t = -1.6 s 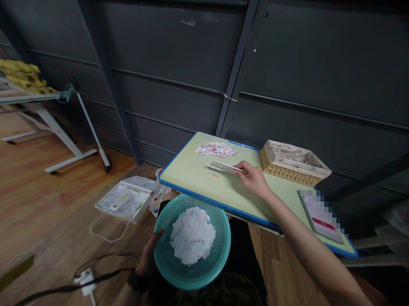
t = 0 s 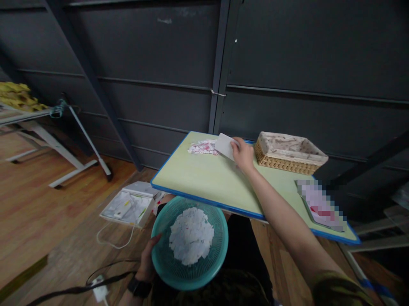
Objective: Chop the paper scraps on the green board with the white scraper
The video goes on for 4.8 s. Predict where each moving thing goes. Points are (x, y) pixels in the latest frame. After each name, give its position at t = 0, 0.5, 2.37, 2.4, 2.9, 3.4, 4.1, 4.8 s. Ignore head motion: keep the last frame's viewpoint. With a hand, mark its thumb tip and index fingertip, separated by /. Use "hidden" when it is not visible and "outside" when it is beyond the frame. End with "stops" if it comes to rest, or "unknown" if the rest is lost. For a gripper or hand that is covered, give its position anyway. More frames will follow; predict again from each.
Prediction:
white scraper: (225, 146) (213, 149) (216, 149) (216, 149) (217, 150) (219, 152) stops
teal plastic colander: (190, 242) (201, 254) stops
left hand: (164, 234)/(168, 230) (174, 246)/(176, 246) stops
right hand: (233, 144)/(232, 140) (219, 149)/(217, 144) (224, 147)/(220, 142) (224, 147)/(221, 142) (224, 147)/(221, 142) (227, 146)/(224, 142) stops

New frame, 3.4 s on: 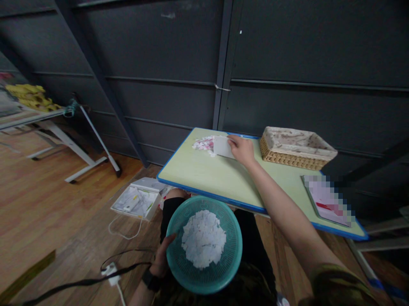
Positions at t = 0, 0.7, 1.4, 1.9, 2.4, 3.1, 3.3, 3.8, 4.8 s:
right hand: (230, 141)/(227, 137) (232, 141)/(228, 138) (232, 142)/(228, 139) (232, 142)/(228, 139) (231, 141)/(227, 138) (233, 141)/(229, 138) (234, 141)/(230, 139) (229, 143)/(225, 139) (224, 145)/(219, 141)

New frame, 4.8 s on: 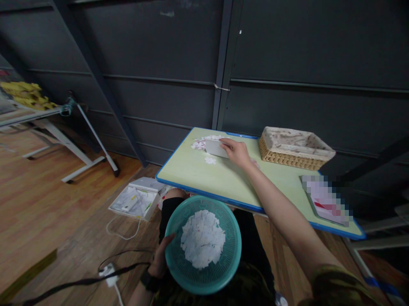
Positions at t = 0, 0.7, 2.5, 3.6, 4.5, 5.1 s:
white scraper: (215, 149) (221, 145) (224, 157) (221, 201) (224, 162) (219, 157)
teal plastic colander: (203, 245) (203, 245) (209, 230) (207, 229) (200, 230) (195, 232)
left hand: (177, 236)/(179, 235) (177, 235)/(179, 234) (183, 220)/(186, 222) (179, 214)/(185, 206) (173, 216)/(179, 209) (168, 220)/(171, 212)
right hand: (223, 145)/(219, 141) (228, 141)/(225, 137) (232, 157)/(229, 153) (242, 208)/(230, 202) (234, 164)/(231, 161) (228, 154)/(225, 151)

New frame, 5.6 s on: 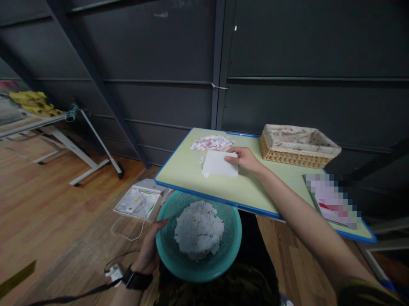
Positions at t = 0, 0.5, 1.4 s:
white scraper: (219, 164) (213, 174) (212, 156)
small clump of white paper scraps: (205, 172) (197, 185) hidden
left hand: (172, 220)/(174, 208) (169, 220)/(172, 219) (168, 221)/(173, 216)
right hand: (225, 158)/(226, 157) (217, 169)/(219, 168) (222, 154)/(218, 151)

